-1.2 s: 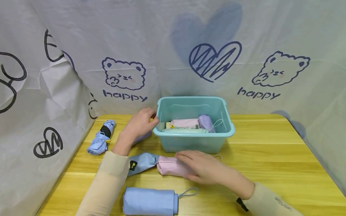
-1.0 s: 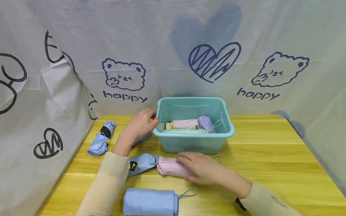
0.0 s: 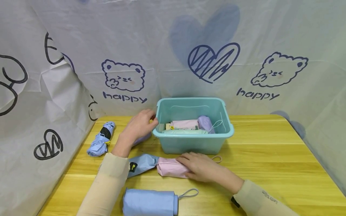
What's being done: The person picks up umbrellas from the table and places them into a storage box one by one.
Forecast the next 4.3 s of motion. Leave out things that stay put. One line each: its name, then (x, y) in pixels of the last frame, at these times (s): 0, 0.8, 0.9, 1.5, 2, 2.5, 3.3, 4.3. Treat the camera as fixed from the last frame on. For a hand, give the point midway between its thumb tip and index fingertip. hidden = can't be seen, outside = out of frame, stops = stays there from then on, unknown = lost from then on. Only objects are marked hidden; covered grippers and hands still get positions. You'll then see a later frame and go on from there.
pink folded umbrella: (182, 167) (180, 165) (180, 164) (181, 161) (185, 156) (188, 150) (191, 137) (187, 121)
right hand: (179, 164) (178, 161) (178, 160) (181, 157) (184, 153) (188, 149) (191, 136) (185, 121)

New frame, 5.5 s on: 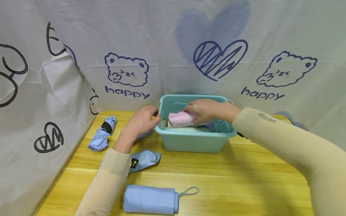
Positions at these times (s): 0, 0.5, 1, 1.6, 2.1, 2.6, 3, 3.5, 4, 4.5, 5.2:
right hand: (187, 117) (184, 118) (183, 115) (183, 118) (183, 118) (180, 115) (182, 118) (182, 133) (175, 153) (160, 174) (150, 196)

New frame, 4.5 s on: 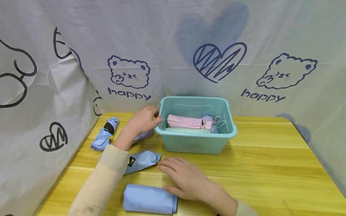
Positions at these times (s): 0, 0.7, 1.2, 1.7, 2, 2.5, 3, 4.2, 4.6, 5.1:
periwinkle blue folded umbrella with wrist loop: (150, 199) (151, 199) (150, 199) (153, 193) (156, 188) (166, 178) (177, 169) (211, 149) (217, 140) (219, 129)
right hand: (160, 173) (149, 196) (148, 195) (151, 189) (155, 184) (165, 174) (177, 165) (210, 146) (216, 137) (216, 127)

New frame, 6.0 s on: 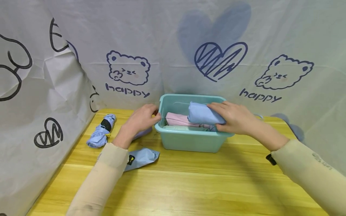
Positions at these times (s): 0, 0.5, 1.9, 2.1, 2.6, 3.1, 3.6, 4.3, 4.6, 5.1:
periwinkle blue folded umbrella with wrist loop: (212, 115) (208, 110) (191, 108) (190, 108) (189, 112) stops
right hand: (209, 115) (204, 110) (184, 107) (183, 107) (183, 111) (185, 112) (185, 112) (191, 100) (202, 101) (219, 107)

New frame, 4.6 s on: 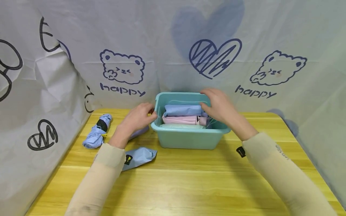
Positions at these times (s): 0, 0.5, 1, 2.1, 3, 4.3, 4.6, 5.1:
left hand: (155, 114) (155, 114) (155, 114) (156, 113) (145, 133) (139, 155) (139, 155) (140, 152)
right hand: (198, 99) (214, 105) (223, 109) (221, 117) stops

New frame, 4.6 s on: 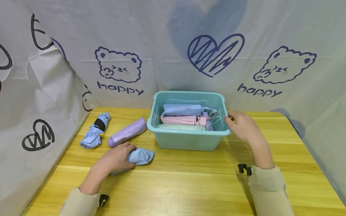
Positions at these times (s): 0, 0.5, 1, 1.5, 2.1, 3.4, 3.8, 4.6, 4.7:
light blue umbrella in a loose sleeve: (128, 160) (128, 158) (128, 149) (126, 140) (125, 132) (155, 109) (170, 106) (185, 100) (186, 101)
left hand: (137, 155) (138, 152) (139, 144) (137, 135) (137, 128) (163, 108) (175, 106) (189, 103) (190, 104)

